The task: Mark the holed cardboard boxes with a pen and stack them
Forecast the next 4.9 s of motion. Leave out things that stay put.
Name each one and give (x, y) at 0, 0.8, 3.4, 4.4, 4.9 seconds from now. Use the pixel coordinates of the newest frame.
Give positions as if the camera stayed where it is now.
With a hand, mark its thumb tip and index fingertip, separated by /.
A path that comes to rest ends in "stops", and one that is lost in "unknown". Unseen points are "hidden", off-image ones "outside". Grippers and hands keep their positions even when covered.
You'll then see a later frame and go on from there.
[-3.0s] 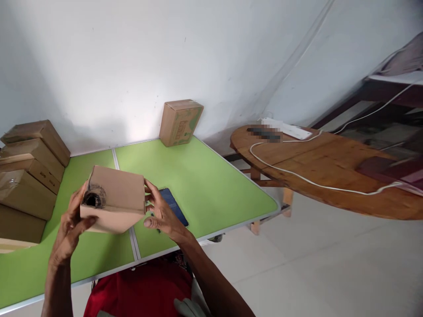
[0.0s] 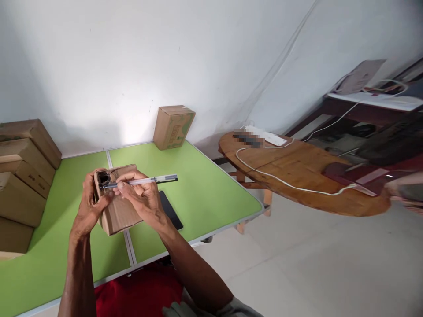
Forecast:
small brown cardboard box with corner hole: (119, 201) (123, 201) hidden (108, 206) (102, 211)
black and silver pen: (140, 181) (162, 152) hidden (141, 199) (141, 199)
smartphone with blue lock screen: (170, 210) (170, 210) (135, 208) (161, 208) (166, 209)
right hand: (114, 183)/(116, 185) (145, 149)/(142, 155) (142, 230)/(119, 206) (164, 211)/(167, 212) (125, 195)/(110, 206)

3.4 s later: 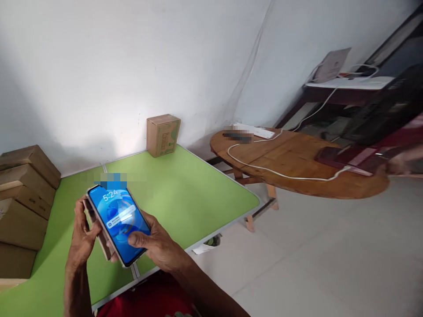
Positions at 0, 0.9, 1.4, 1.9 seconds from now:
small brown cardboard box with corner hole: hidden (104, 221) (99, 227) (147, 153)
smartphone with blue lock screen: (120, 220) (160, 217) stops
right hand: (126, 239)/(111, 220) (164, 219)/(167, 220) (120, 208)/(109, 220) (164, 174)/(182, 139)

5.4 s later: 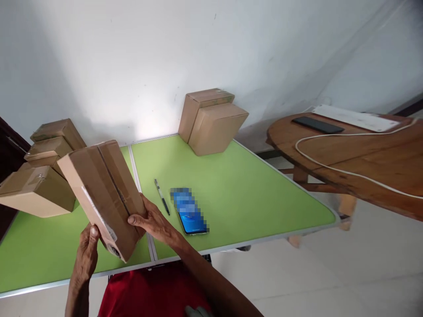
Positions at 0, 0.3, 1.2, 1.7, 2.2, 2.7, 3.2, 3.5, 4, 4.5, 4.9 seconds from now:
long cardboard box with round hole and white label: (106, 198) (112, 207) (99, 211) (127, 220) (147, 223) (159, 222) (146, 218) (154, 221) (155, 220) (145, 221) (147, 228)
black and silver pen: (162, 196) (162, 196) (162, 196) (162, 196) (162, 196) (162, 196) (162, 196) (162, 196) (165, 184) (188, 174) (174, 198)
left hand: (96, 226)/(107, 218) (110, 226)/(44, 195) unknown
right hand: (125, 219)/(122, 198) (138, 205)/(122, 202) (108, 233)/(113, 192) (128, 206)/(127, 184) (131, 197)/(130, 179) (130, 205)/(135, 177) unknown

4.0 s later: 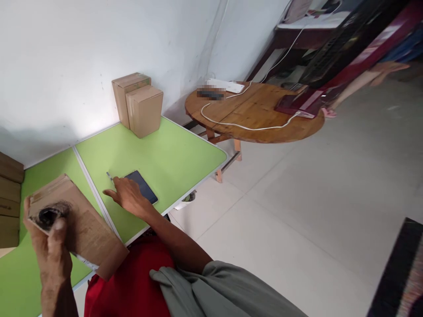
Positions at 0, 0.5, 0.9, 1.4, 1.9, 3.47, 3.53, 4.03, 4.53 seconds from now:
long cardboard box with round hole and white label: (78, 227) (81, 229) (86, 233) (83, 234) (82, 232) (78, 236) (79, 239) (81, 237) hidden
black and silver pen: (113, 180) (126, 166) (92, 199) (99, 194) (89, 180) (105, 183) stops
smartphone with blue lock screen: (142, 188) (142, 188) (142, 188) (142, 188) hidden (141, 201) (144, 204) (84, 200) (38, 253)
left hand: (69, 216)/(39, 195) (84, 219)/(48, 198) (85, 220)/(45, 198) (85, 221)/(48, 198) (83, 221)/(45, 199) (74, 224)/(39, 205) stops
right hand: (104, 191)/(111, 189) (112, 174)/(112, 179) (59, 225)/(69, 214) (73, 213)/(83, 213) (67, 185)/(70, 178) (139, 206)/(147, 194) (139, 205)/(147, 197) (96, 209)/(93, 193) (53, 276)/(57, 232)

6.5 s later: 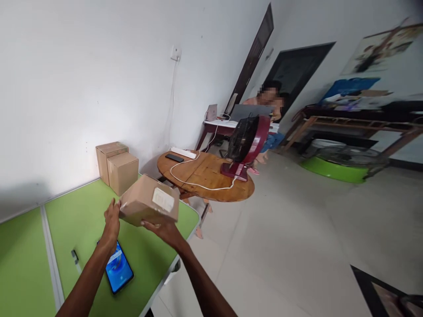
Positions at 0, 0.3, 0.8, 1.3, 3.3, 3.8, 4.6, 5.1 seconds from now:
long cardboard box with round hole and white label: (149, 203) (131, 184) stops
left hand: (117, 201)/(116, 200) (126, 193)/(125, 193) (106, 209)/(101, 205) unknown
right hand: (141, 216)/(142, 211) (136, 190)/(134, 181) (146, 196)/(152, 188) (60, 273)/(57, 278) unknown

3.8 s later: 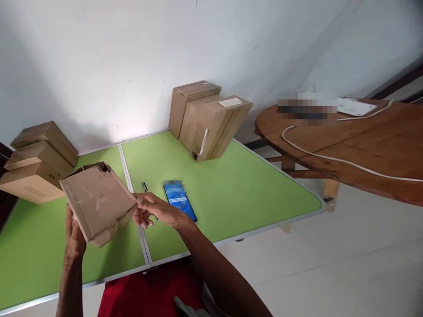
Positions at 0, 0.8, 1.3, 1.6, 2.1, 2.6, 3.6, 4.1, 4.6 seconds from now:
taped cardboard box with torn corner: (99, 203) (110, 212) (120, 226) (114, 224) (120, 218) (119, 217) (131, 222) (131, 219) (125, 218)
black and silver pen: (145, 188) (145, 188) (145, 188) (145, 188) (145, 188) (151, 201) (171, 208) (213, 179) (146, 188)
left hand: (79, 214)/(83, 197) (89, 210)/(83, 190) (110, 208)/(96, 201) (116, 201)/(106, 193) (117, 198)/(109, 193) (111, 196)/(109, 190) (113, 199)/(118, 189) (108, 200)/(116, 191) (102, 202)/(112, 192)
right hand: (135, 198)/(133, 214) (132, 225)/(134, 201) (122, 204)/(126, 204) (120, 204)/(122, 206) (170, 202)/(173, 196) (152, 204)/(150, 204) (135, 203)/(134, 202) (167, 169)/(167, 180) (148, 196)/(149, 195)

